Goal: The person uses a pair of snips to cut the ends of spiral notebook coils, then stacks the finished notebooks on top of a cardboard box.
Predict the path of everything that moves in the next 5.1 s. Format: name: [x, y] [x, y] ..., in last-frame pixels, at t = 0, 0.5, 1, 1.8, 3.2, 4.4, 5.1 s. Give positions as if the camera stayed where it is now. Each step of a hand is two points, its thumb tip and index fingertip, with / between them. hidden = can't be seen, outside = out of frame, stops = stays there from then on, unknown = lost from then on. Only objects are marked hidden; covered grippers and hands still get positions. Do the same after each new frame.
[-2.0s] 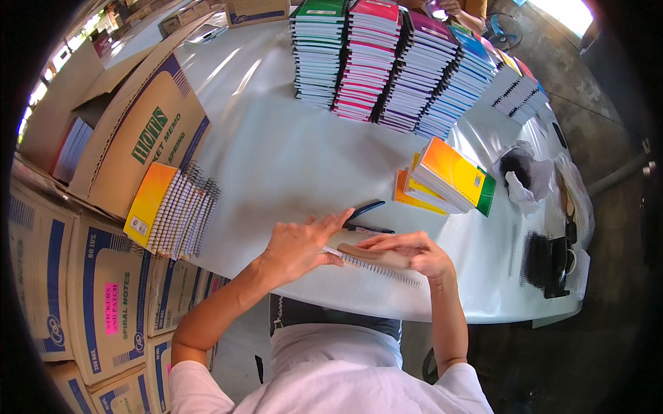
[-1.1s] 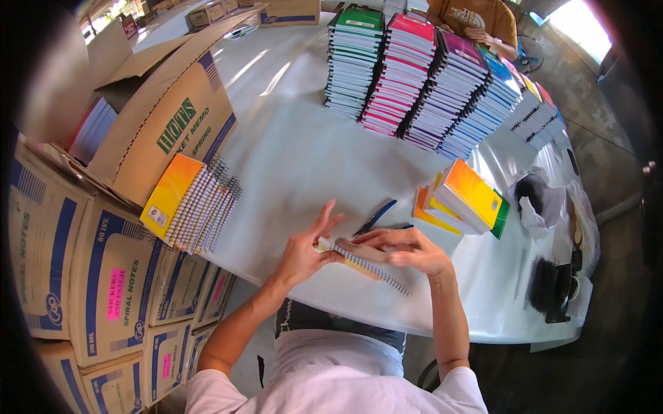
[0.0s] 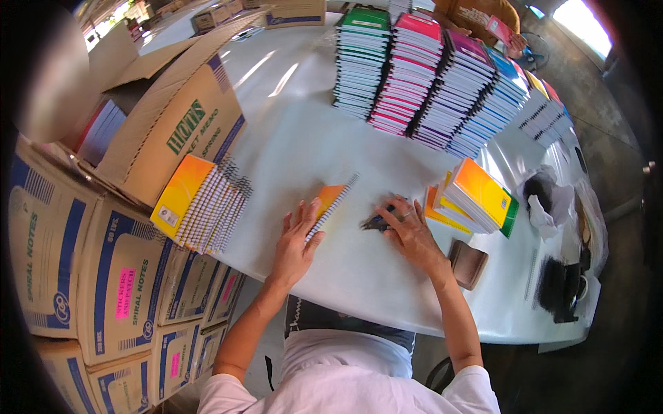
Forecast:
blue-handled snips: [381, 219] [347, 245] [378, 235] [385, 230] stops
yellow-orange notebook: [324, 205] [325, 206] [184, 175] [180, 189] [177, 194] stops
yellow-orange notebook: [483, 191] [483, 191] [483, 191] [483, 191] [379, 262] [370, 260] [371, 259]
black spiral coil: [331, 208] [336, 205] [194, 186] hidden hidden hidden hidden
black spiral coil: hidden hidden hidden hidden [534, 272] [443, 266] [416, 242]
left hand: [324, 233]/[315, 200] [315, 238]/[318, 198] [189, 214]/[180, 167] [174, 240]/[174, 210] [364, 269]/[388, 235] [374, 269]/[383, 238] [370, 262]/[387, 228]
right hand: [388, 229]/[380, 210] [347, 262]/[345, 236] [381, 243]/[382, 224] [213, 238]/[184, 224] [391, 276]/[407, 254] [424, 270]/[423, 256] [414, 255]/[412, 242]

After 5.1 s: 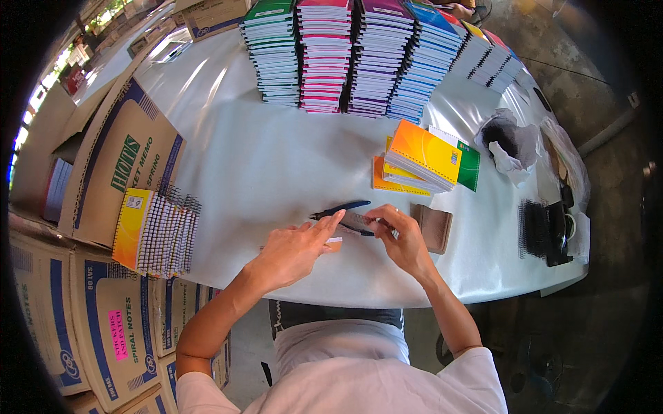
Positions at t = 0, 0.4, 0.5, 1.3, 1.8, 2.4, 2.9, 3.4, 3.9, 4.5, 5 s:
brown leather pad: [433, 228] [433, 228] [433, 228] [433, 228] [429, 228] [330, 241] [338, 241] [338, 239] [325, 239] [310, 240] [432, 224]
yellow-orange notebook: [326, 245] [321, 244] [324, 243] [317, 249] [326, 266] [304, 261] [314, 262] [313, 257] [312, 257] [318, 254] [280, 225]
black spiral coil: [359, 219] [356, 236] [354, 237] [349, 248] [362, 275] [357, 281] [328, 266] [321, 262] [315, 260] [306, 258] [267, 223]
left hand: [327, 248]/[336, 210] [327, 251]/[334, 212] [327, 250]/[334, 213] [337, 256]/[343, 219] [351, 280]/[361, 241] [324, 268]/[317, 213] [321, 264]/[314, 205] [313, 255]/[303, 199] [317, 257]/[271, 201] [304, 250]/[267, 203] [273, 238]/[274, 206]
right hand: [373, 231]/[366, 218] [365, 248]/[355, 236] [364, 241]/[351, 229] [360, 248]/[354, 240] [433, 265]/[422, 227] [358, 254]/[334, 241] [358, 252]/[333, 234] [360, 244]/[333, 234] [341, 245]/[326, 234] [326, 246]/[313, 232] [420, 241]/[427, 213]

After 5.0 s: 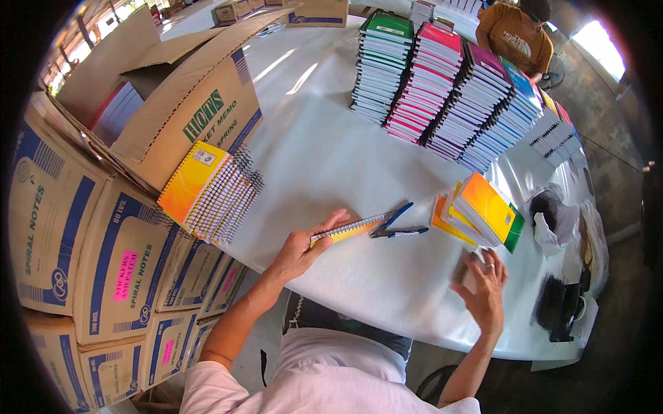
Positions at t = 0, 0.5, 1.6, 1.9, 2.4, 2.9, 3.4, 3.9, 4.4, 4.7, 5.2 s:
blue-handled snips: [395, 226] [395, 226] [352, 261] [373, 240] [395, 238] stops
yellow-orange notebook: [347, 231] [327, 242] [336, 216] [268, 174] [195, 173] [189, 179] stops
yellow-orange notebook: [487, 206] [487, 206] [487, 206] [487, 206] [487, 206] [496, 209] [370, 258] [386, 253] [388, 261] [377, 263] [389, 268]
black spiral coil: [350, 226] [327, 241] [351, 218] [282, 176] hidden hidden hidden hidden hidden hidden hidden
left hand: [334, 240]/[341, 211] [329, 247]/[335, 224] [326, 245]/[333, 211] [250, 213]/[252, 170] [200, 236]/[194, 187] [351, 248]/[353, 193] [358, 261]/[335, 207] [375, 249]/[342, 181] [373, 274]/[385, 239] [368, 256]/[347, 200] [392, 272]/[405, 242]
right hand: [456, 283]/[470, 260] [339, 240]/[329, 233] [351, 270]/[355, 262] [368, 250]/[371, 238] [500, 210]/[513, 203] [522, 221]/[521, 230] [393, 265]/[397, 262] [409, 271]/[414, 271] [409, 263]/[427, 251] [388, 272]/[394, 267] [425, 274]/[426, 262]

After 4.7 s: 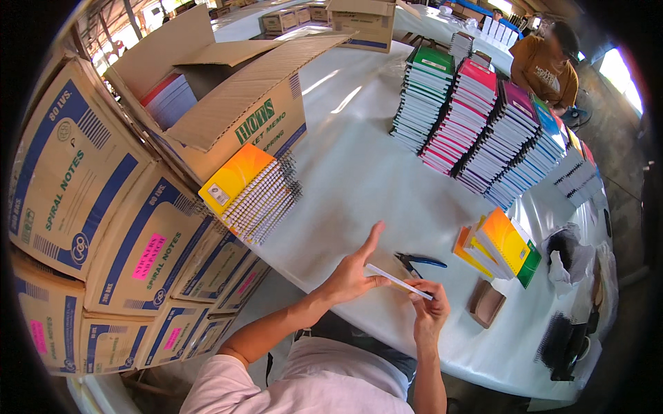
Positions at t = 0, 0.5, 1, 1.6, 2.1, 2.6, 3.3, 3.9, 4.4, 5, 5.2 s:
brown leather pad: [485, 303] [485, 303] [485, 303] [485, 303] [485, 303] [485, 303] [443, 307] [439, 288] [421, 275] [411, 266] [407, 263]
yellow-orange notebook: [399, 283] [412, 289] [402, 288] [409, 284] [410, 282] [402, 284] [398, 290] [402, 278] [397, 278] [397, 274] [396, 272]
black spiral coil: hidden hidden [540, 340] [441, 297] [434, 291] [438, 301] [430, 314] [435, 299] [414, 293] [407, 278] [404, 275]
left hand: [392, 275]/[380, 220] [411, 294]/[427, 267] [396, 297]/[419, 276] [408, 292]/[426, 267] [411, 291]/[428, 266] [413, 299]/[432, 275] [398, 308]/[432, 263] [398, 295]/[424, 243] [388, 281]/[403, 222] [389, 275]/[382, 212] [389, 272]/[381, 211]
right hand: [407, 293]/[414, 289] [442, 299]/[444, 288] [544, 307]/[551, 313] [437, 301]/[440, 290] [425, 294]/[427, 284] [421, 303]/[426, 290] [449, 326]/[440, 307] [447, 301]/[431, 287] [439, 291]/[422, 280] [427, 278]/[414, 267] [419, 273]/[411, 263]

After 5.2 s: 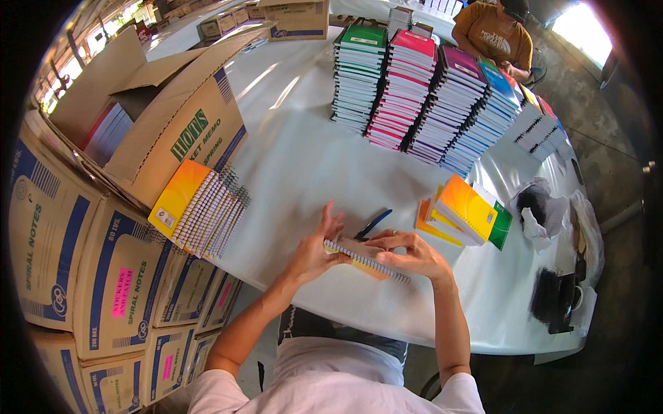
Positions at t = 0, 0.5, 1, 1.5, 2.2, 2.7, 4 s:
blue-handled snips: [371, 227] [371, 227] [357, 247] [339, 252] [369, 237] stops
brown leather pad: [365, 249] [458, 277] [460, 283] stops
yellow-orange notebook: [357, 260] [323, 222] [324, 215] [320, 211] [173, 190] [216, 197] [175, 196]
black spiral coil: [367, 261] [333, 226] [329, 216] [328, 213] [183, 195] hidden hidden
left hand: [352, 260]/[331, 200] [322, 251]/[322, 216] [320, 241]/[314, 210] [305, 243]/[312, 203] [185, 222]/[175, 177] [173, 218]/[163, 186] [318, 258]/[311, 207]
right hand: [380, 257]/[372, 247] [442, 300]/[451, 270] [358, 262]/[356, 238] [340, 270]/[337, 244] [371, 247]/[370, 227] [242, 207]/[225, 183] [494, 225]/[502, 226]

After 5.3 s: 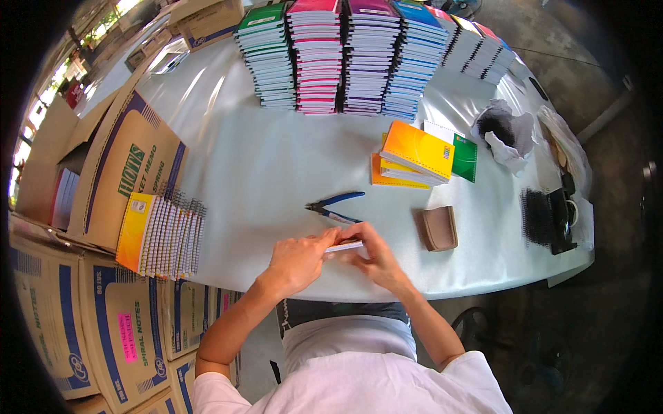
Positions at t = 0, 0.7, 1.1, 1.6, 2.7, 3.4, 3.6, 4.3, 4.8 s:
brown leather pad: [438, 229] [438, 229] [438, 229] [438, 229] [438, 229] [439, 231] [418, 233] [360, 235] [357, 232]
yellow-orange notebook: [337, 247] [334, 244] [335, 246] [337, 242] [337, 240] [336, 269] [334, 263] [327, 251] [331, 245]
black spiral coil: hidden hidden [524, 205] [393, 231] [374, 233] [382, 265] [376, 260] [374, 259] [366, 246]
left hand: [325, 253]/[335, 223] [336, 251]/[344, 222] [336, 253]/[347, 225] [335, 249]/[347, 220] [338, 242]/[342, 210] [349, 276]/[364, 252] [348, 272]/[359, 226] [345, 261]/[339, 197] [329, 255]/[328, 202]
right hand: [343, 253]/[348, 236] [518, 201]/[527, 200] [523, 205]/[525, 202] [399, 235]/[395, 224] [369, 237]/[368, 229] [442, 250]/[429, 227] [436, 258]/[420, 234] [378, 246]/[357, 234] [366, 239]/[346, 230]

